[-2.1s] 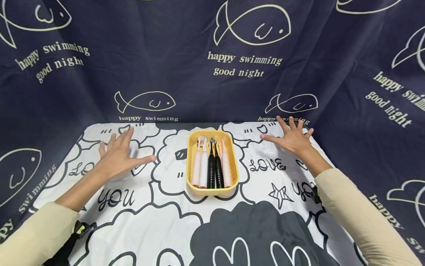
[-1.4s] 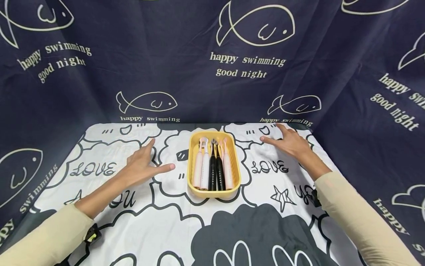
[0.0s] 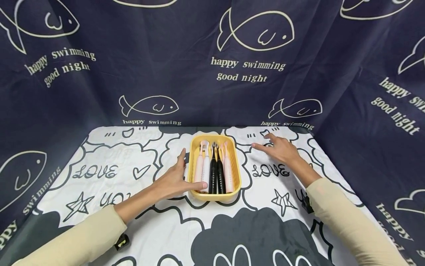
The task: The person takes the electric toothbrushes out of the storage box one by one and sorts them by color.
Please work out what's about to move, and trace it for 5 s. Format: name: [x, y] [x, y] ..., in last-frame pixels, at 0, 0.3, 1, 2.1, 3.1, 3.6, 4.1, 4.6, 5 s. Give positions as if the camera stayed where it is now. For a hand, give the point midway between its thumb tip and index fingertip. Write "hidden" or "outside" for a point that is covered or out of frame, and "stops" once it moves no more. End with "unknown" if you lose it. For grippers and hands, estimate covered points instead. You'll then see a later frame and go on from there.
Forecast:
pink electric toothbrush: [228, 171] [228, 171] [228, 171] [228, 171] [227, 170] [227, 168] [232, 160] [236, 147] [238, 143]
left hand: [198, 165] [202, 165] [206, 169] stops
right hand: [264, 140] [259, 143] [249, 146] [233, 149] [227, 158] [228, 155] [235, 144] [245, 132] [250, 129]

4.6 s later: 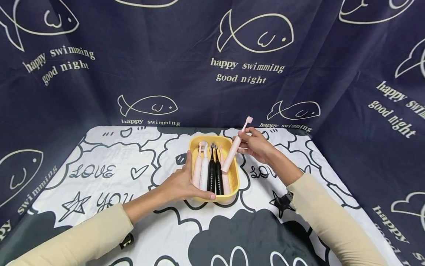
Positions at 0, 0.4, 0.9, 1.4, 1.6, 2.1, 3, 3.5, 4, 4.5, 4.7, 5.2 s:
pink electric toothbrush: [234, 148] [237, 144] [244, 139] [251, 135] [254, 132] [261, 127] [268, 125] [267, 125] stops
right hand: [244, 133] [249, 130] [255, 125] [263, 120] [266, 118] [270, 114] [274, 113] [270, 115] [266, 120] [268, 125] [268, 126] [272, 132]

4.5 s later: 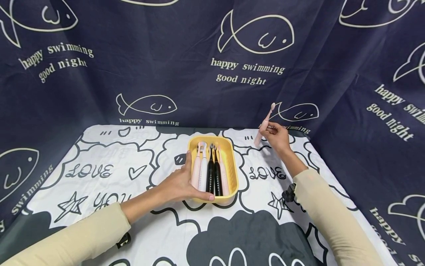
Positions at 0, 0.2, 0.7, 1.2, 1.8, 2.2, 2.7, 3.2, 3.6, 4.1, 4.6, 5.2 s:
right hand: [268, 126] [268, 127] [271, 133] [270, 139] [265, 145] [258, 148] [248, 149] [240, 149] [236, 148] [228, 151] [224, 155] [224, 157]

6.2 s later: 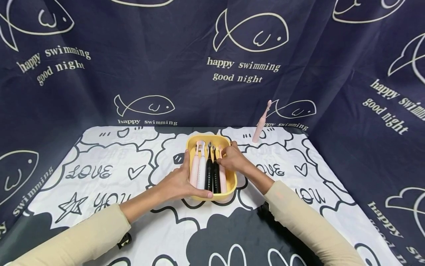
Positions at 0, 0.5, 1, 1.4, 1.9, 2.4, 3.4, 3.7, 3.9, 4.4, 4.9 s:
pink electric toothbrush: [222, 171] [222, 171] [222, 169] [221, 169] [223, 168] [226, 165] [227, 159] [227, 157] [228, 155] [228, 148] [230, 144]
right hand: [223, 161] [224, 157] [224, 156] [223, 156] [224, 154] [227, 149] [231, 142] [233, 140] [233, 138] [236, 133] [239, 130]

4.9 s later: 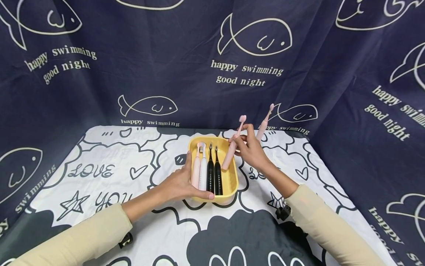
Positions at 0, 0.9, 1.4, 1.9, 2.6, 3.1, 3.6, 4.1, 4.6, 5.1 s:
pink electric toothbrush: [232, 146] [240, 140] [243, 136] [248, 132] [260, 129] [268, 128] [274, 126] stops
right hand: [241, 133] [249, 126] [253, 122] [257, 120] [268, 117] [278, 116] [284, 115] [286, 117] stops

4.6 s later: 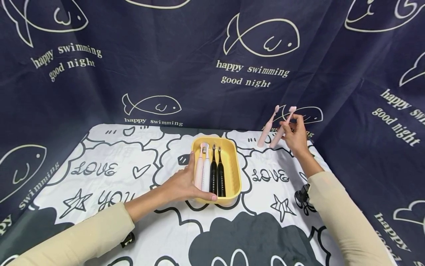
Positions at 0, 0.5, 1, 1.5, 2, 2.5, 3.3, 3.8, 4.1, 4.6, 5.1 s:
right hand: [292, 119] [289, 121] [288, 125] [292, 131] [296, 136] [293, 139] [271, 139] [254, 141] [248, 141] [240, 142] [233, 142]

